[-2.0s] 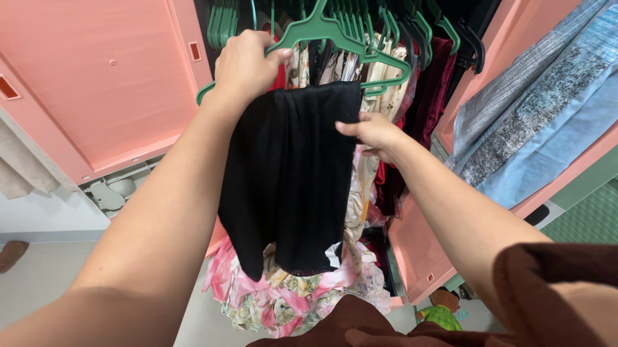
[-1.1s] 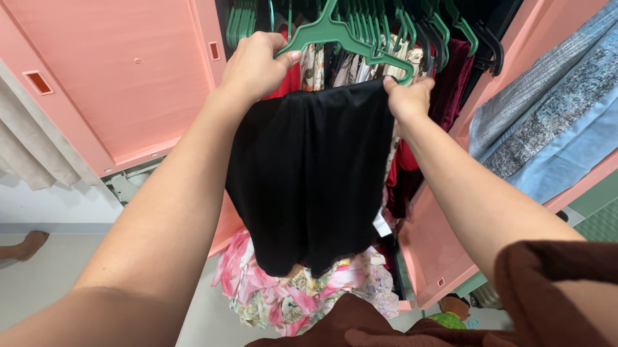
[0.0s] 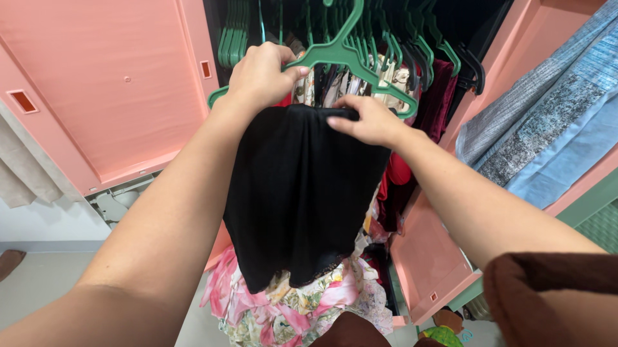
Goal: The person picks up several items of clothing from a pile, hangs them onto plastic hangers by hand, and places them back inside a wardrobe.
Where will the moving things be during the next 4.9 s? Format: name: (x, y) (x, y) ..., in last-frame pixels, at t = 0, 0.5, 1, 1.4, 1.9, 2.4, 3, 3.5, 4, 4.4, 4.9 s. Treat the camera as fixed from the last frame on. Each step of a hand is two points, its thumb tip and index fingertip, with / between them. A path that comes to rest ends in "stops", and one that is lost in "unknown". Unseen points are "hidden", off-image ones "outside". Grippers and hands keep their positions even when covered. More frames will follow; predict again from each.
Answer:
green plastic hanger: (333, 53) (349, 42) (355, 40) (346, 53) (345, 76) (303, 87) (272, 104) (337, 146) (451, 134) (487, 100) (451, 162)
black satin garment: (301, 191) (309, 179) (309, 175) (317, 189) (311, 208) (289, 215) (260, 224) (291, 240) (361, 219) (412, 179) (399, 210)
yellow floral dress: (295, 291) (295, 291) (295, 291) (295, 291) (295, 291) (295, 291) (295, 291) (295, 291) (295, 291) (295, 291) (317, 239)
left hand: (306, 72)/(295, 62) (290, 87)/(274, 79) (278, 85)/(267, 88) (309, 78)/(297, 59) (321, 90)/(314, 77) (278, 103)/(269, 91) (248, 118)/(241, 106) (311, 155)/(316, 140) (304, 168)/(292, 150) (282, 225)/(271, 216) (302, 269)/(297, 270)
right hand: (335, 119)/(338, 107) (350, 109)/(351, 103) (356, 108)/(355, 105) (353, 117)/(352, 112) (323, 137)/(326, 128) (331, 132)/(330, 129) (319, 155)/(316, 150) (343, 153)/(342, 154) (432, 128)/(433, 141) (485, 95)/(491, 94) (442, 158)/(441, 167)

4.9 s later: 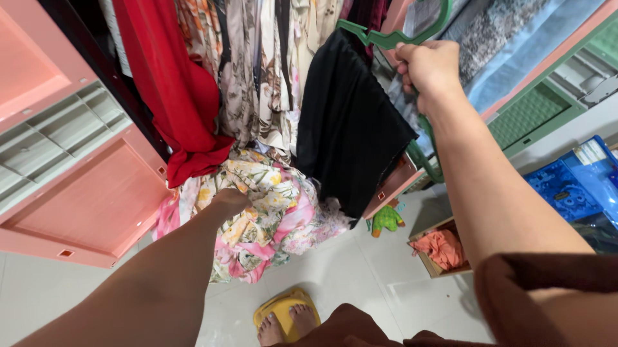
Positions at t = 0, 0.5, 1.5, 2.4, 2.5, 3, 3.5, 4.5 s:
green plastic hanger: (410, 50) (401, 70) (373, 76) (340, 99) (331, 102) (337, 103) (363, 101) (338, 92)
black satin garment: (350, 125) (341, 131) (338, 147) (318, 170) (322, 186) (337, 218) (291, 108) (337, 221)
yellow floral dress: (253, 198) (253, 188) (266, 207) (247, 317) (268, 265) (292, 312) (340, 309) (299, 274)
left hand: (249, 205)/(244, 206) (271, 217)/(266, 214) (227, 182)/(224, 187) (237, 157)/(257, 136) (257, 152)/(282, 130) (250, 138)/(278, 157) (240, 141)/(249, 131) (277, 128)/(308, 143)
right hand: (399, 45)/(398, 59) (390, 59)/(385, 73) (362, 73)/(362, 81) (319, 85)/(317, 96) (310, 88)/(308, 106) (320, 124)/(326, 110) (349, 126)/(351, 113) (327, 111)/(330, 97)

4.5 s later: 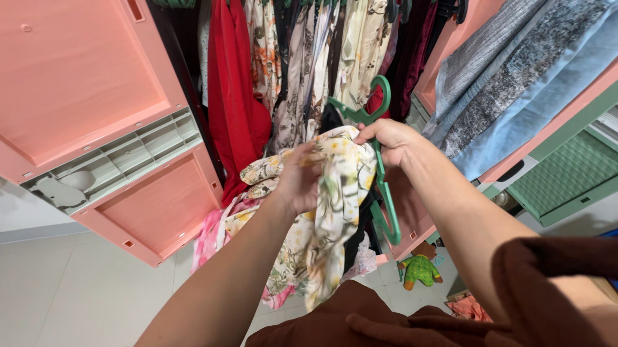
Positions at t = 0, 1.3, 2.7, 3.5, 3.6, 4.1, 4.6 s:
green plastic hanger: (369, 125) (374, 111) (381, 115) (371, 120) (376, 111) (388, 106) (396, 106)
black satin garment: (361, 231) (356, 242) (361, 208) (358, 221) (357, 223) (356, 225) (362, 206)
yellow floral dress: (326, 207) (324, 204) (299, 186) (302, 191) (305, 190) (309, 217) (311, 218)
left hand: (318, 146)/(341, 159) (331, 131)/(357, 148) (232, 94)/(262, 75) (239, 84)/(265, 70) (253, 88)/(277, 85) (320, 154)/(303, 134) (297, 188)/(307, 177)
right hand: (359, 139)/(362, 128) (357, 117)/(345, 116) (372, 117)/(352, 112) (359, 131)/(361, 127) (364, 122)/(365, 118) (375, 107)/(374, 100) (383, 107)/(376, 97)

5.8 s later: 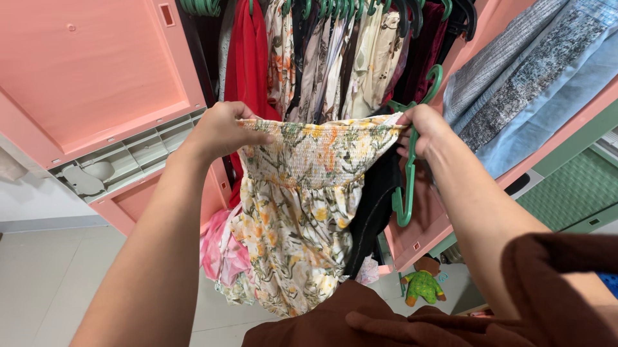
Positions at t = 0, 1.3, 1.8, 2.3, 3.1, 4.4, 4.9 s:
green plastic hanger: (413, 123) (413, 125) (407, 114) (403, 109) (377, 114) (362, 111) (362, 117)
black satin garment: (375, 207) (374, 202) (366, 197) (370, 195) (359, 202) (365, 224) (353, 229)
yellow floral dress: (299, 207) (294, 207) (287, 198) (294, 205) (308, 199) (326, 206) (314, 216)
left hand: (266, 136)/(250, 132) (232, 144)/(209, 124) (236, 105)/(249, 108) (282, 148)/(287, 149) (321, 109)/(332, 104) (346, 128)/(366, 113) (377, 103)/(363, 125)
right hand: (398, 122)/(395, 120) (399, 111)/(392, 112) (387, 111)/(383, 104) (390, 110)/(387, 111) (376, 94)/(379, 100) (372, 131)/(356, 101) (364, 135)/(359, 123)

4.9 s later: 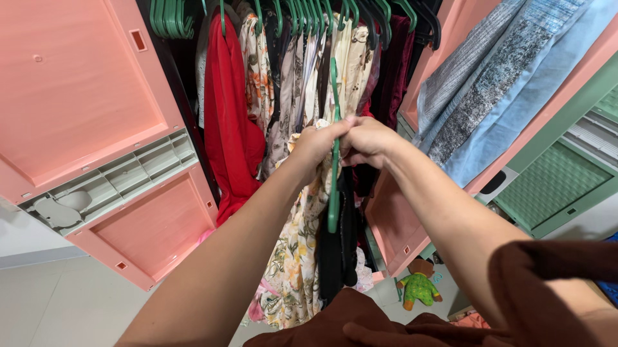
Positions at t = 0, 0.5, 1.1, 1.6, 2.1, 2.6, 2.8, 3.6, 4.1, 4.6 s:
green plastic hanger: (337, 130) (325, 127) (310, 133) (301, 135) (275, 146) (243, 120) (240, 102) (265, 99) (249, 78) (246, 52)
black satin garment: (337, 241) (335, 243) (332, 241) (326, 235) (316, 241) (302, 242) (302, 238) (297, 144) (284, 118) (277, 102)
yellow floral dress: (297, 231) (294, 225) (282, 229) (280, 232) (304, 136) (364, 142) (343, 157) (276, 230) (267, 228) (264, 221)
left hand: (349, 117)/(339, 138) (330, 123)/(302, 120) (314, 138)/(300, 134) (304, 138)/(291, 132) (282, 140)/(273, 139) (244, 121)/(234, 121) (240, 103)/(231, 106) (264, 89)/(266, 98) (241, 80)/(254, 79) (242, 52)/(254, 49)
right hand: (340, 147)/(335, 136) (334, 140)/(333, 132) (341, 139)/(334, 130) (339, 134)/(330, 122) (357, 88)/(342, 78) (426, 101)/(410, 92) (426, 150)/(415, 145) (321, 172)/(318, 170) (284, 182)/(286, 183) (256, 193)/(260, 174)

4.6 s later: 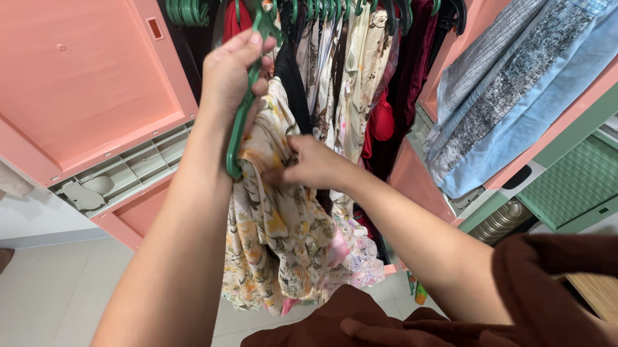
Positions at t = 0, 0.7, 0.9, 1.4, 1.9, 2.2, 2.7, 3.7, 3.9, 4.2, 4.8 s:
green plastic hanger: (261, 34) (236, 14) (259, 49) (300, 47) (340, 0) (391, 5) outside outside outside outside (245, 12)
black satin garment: (292, 87) (266, 49) (263, 59) (256, 83) (249, 105) (252, 96) (283, 91) (230, 109) (245, 166) (241, 152) hidden
yellow floral dress: (275, 207) (266, 194) (270, 209) (307, 206) (338, 184) (351, 174) (362, 156) (342, 168) (330, 177) (308, 177) (260, 209)
left hand: (256, 33)/(269, 30) (232, 9)/(242, 1) (258, 32)/(263, 12) (294, 70)/(286, 48) (325, 119)/(314, 108) (324, 109)/(326, 107) (311, 196)/(308, 190) (294, 73)/(288, 69) (263, 65)/(256, 63) (255, 58)/(250, 57) (257, 16)/(258, 54)
right hand: (268, 180)/(273, 161) (300, 171)/(297, 164) (306, 117)/(297, 111) (339, 94)/(330, 99) (393, 50)/(384, 63) (412, 27)/(404, 39) (440, 9)/(431, 25) (375, 21)/(369, 31) (354, 33)/(356, 41) (326, 34)/(325, 36) (250, 46)/(251, 46)

